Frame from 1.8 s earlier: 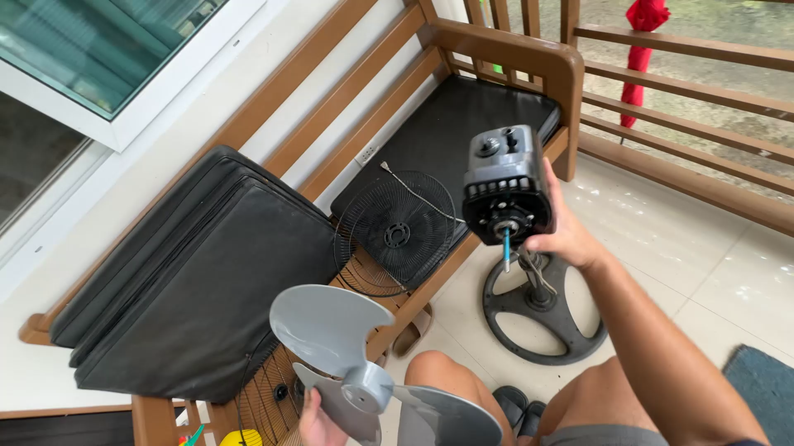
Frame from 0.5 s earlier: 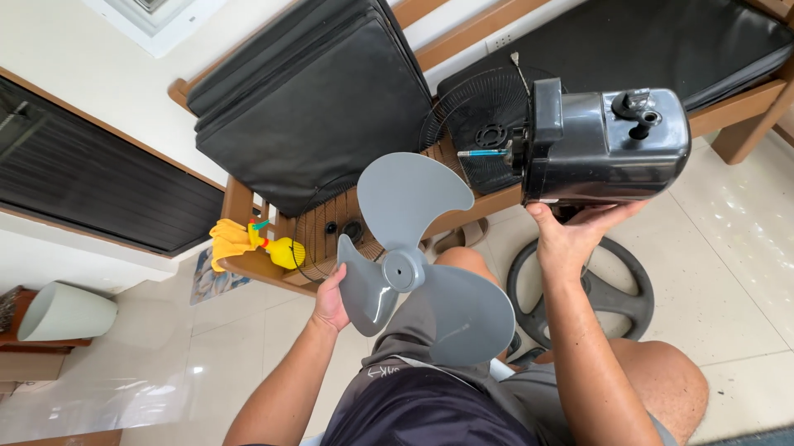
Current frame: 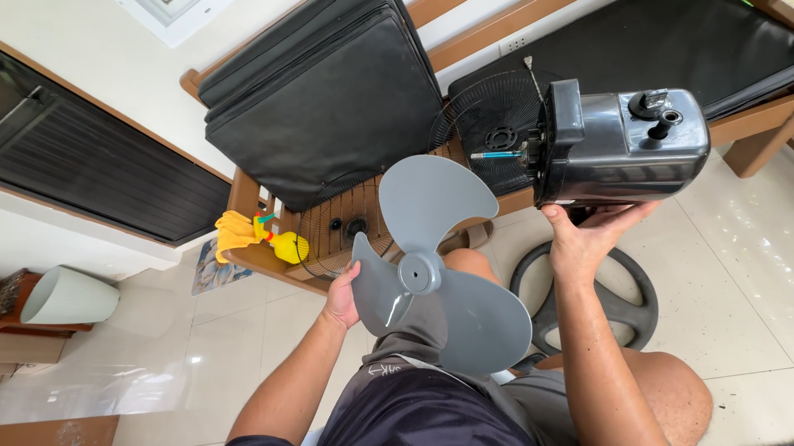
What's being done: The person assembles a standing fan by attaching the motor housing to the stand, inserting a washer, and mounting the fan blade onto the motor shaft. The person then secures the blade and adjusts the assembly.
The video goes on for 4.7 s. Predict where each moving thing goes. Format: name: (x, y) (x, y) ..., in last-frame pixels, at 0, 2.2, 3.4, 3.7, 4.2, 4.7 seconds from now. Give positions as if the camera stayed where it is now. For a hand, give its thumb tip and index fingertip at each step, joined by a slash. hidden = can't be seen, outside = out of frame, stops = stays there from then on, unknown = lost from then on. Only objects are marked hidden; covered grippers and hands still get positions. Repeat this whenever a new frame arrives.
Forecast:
black standing fan body: (620, 146) outside (693, 174) (685, 156) (674, 133) (671, 140)
gray three-blade fan propeller: (419, 273) (546, 275) (491, 153) (474, 150) stops
black plastic ring nut: (531, 154) (531, 154) (531, 154) (531, 154) (719, 189) (711, 206)
left hand: (358, 262)/(373, 257) (502, 247)/(517, 251) (465, 178)/(450, 178) (606, 162)/(614, 120) (745, 97)/(784, 68) (746, 112)/(787, 77)
right hand: (546, 209)/(657, 195) (792, 279)/outside (649, 251)/(654, 218) (633, 240)/(655, 213) (693, 173)/(752, 182) (726, 164)/(740, 190)

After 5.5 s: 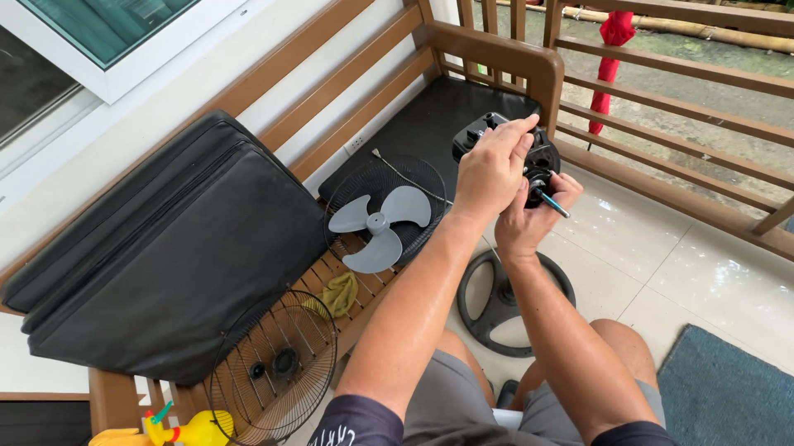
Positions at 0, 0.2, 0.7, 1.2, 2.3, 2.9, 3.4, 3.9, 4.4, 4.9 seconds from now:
right hand: (523, 184)/(548, 179) (520, 188)/(551, 174) (525, 210)/(535, 179) (557, 195)/(517, 205) (557, 193)/(525, 202) (515, 213)/(544, 175) (554, 195)/(522, 200) (520, 212)/(556, 173) (510, 196)/(536, 173) (549, 215)/(528, 182)

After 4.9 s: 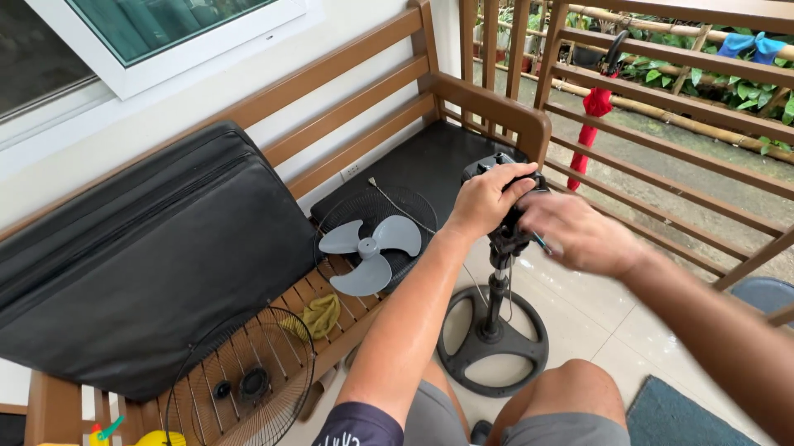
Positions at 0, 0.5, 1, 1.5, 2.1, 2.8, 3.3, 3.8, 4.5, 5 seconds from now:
right hand: (540, 246)/(524, 213) (526, 240)/(518, 215) (511, 243)/(546, 210) (547, 245)/(523, 215) (529, 240)/(531, 216) (528, 238)/(526, 212) (509, 233)/(538, 206) (522, 223)/(548, 215) (527, 223)/(545, 218) (540, 261)/(574, 255)

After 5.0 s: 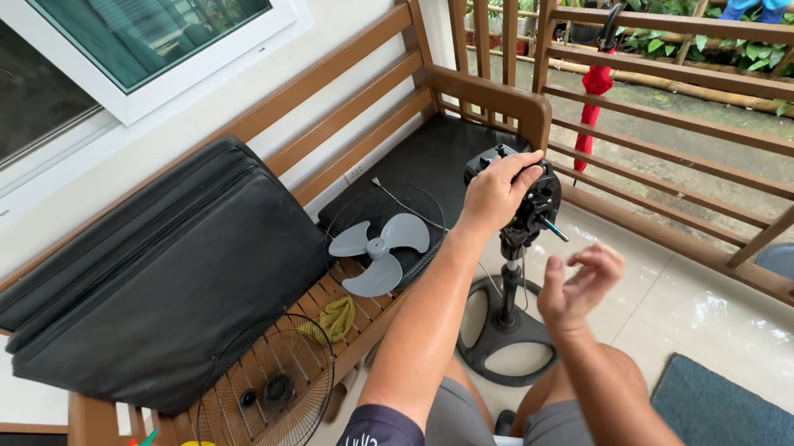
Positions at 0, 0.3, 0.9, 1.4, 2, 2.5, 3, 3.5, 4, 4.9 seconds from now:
black plastic ring nut: (541, 218) (540, 220) (537, 220) (534, 221) (539, 218) (540, 221) (542, 229) (582, 225) (567, 252) (505, 320)
left hand: (539, 172)/(539, 158) (540, 170)/(540, 156) (536, 170)/(538, 156) (535, 171)/(536, 156) (536, 170)/(537, 155) (537, 172)/(538, 157) (534, 174)/(536, 159) (511, 231)/(469, 203) (493, 207)/(485, 183) (496, 320)/(500, 312)
right hand: (546, 255)/(580, 247) (524, 231)/(557, 212) (521, 226)/(546, 198) (518, 230)/(546, 202) (537, 220)/(560, 202) (537, 222)/(554, 219) (532, 233)/(544, 214) (586, 216)/(578, 218) (567, 241)/(561, 245) (506, 327)/(496, 298)

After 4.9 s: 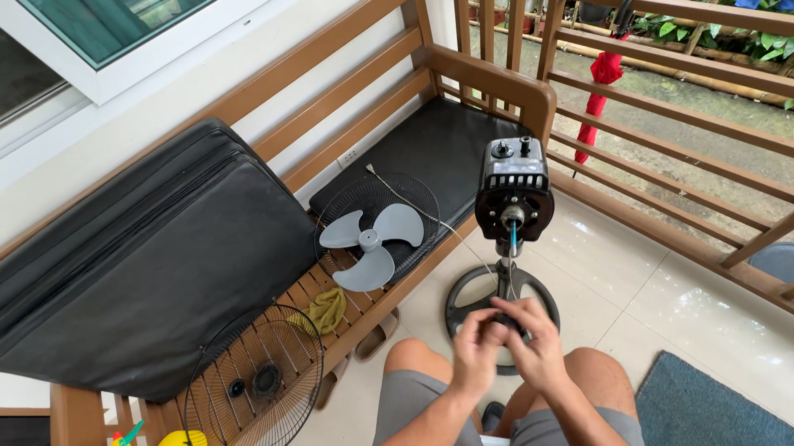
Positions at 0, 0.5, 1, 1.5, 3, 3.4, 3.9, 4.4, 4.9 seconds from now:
black plastic ring nut: (506, 325) (480, 319) (490, 304) (509, 280) (533, 280) (533, 280) (533, 280) (532, 281) (528, 265)
left hand: (496, 324)/(500, 313) (472, 311)/(477, 305) (486, 306)/(488, 297) (489, 277)/(498, 265) (511, 292)/(506, 281) (511, 292)/(508, 280) (511, 292)/(507, 280) (512, 294)/(507, 282) (512, 277)/(507, 265)
right hand: (506, 331)/(497, 301) (521, 233)/(524, 214) (527, 242)/(529, 236) (531, 292)/(531, 274) (562, 294)/(558, 269) (562, 295)/(560, 271) (562, 295)/(559, 272) (561, 293)/(557, 272) (547, 279)/(550, 260)

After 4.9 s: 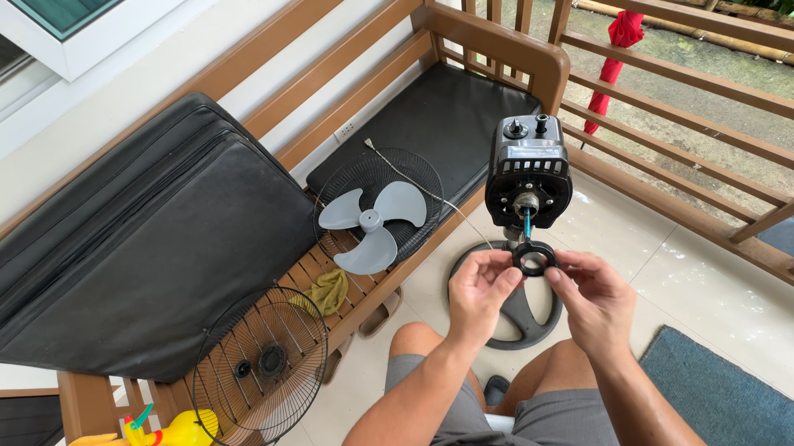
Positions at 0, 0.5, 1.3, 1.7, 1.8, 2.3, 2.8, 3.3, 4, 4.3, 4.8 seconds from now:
black plastic ring nut: (533, 259) (527, 210) (520, 208) (517, 206) (518, 205) (520, 209) (526, 208) stops
left hand: (516, 273)/(511, 259) (512, 223)/(505, 214) (506, 215)/(500, 205) (505, 214)/(498, 204) (508, 216)/(502, 205) (510, 219)/(506, 205) (517, 219)/(512, 206) (516, 218)/(511, 210) (518, 216)/(513, 209) (513, 216)/(510, 211) (524, 179)/(519, 144)
right hand: (553, 274)/(557, 254) (541, 223)/(548, 209) (534, 218)/(548, 183) (527, 229)/(523, 196) (527, 231)/(521, 194) (530, 230)/(522, 195) (539, 229)/(526, 190) (539, 224)/(547, 195) (536, 226)/(549, 201) (534, 231)/(545, 205) (539, 222)/(547, 200)

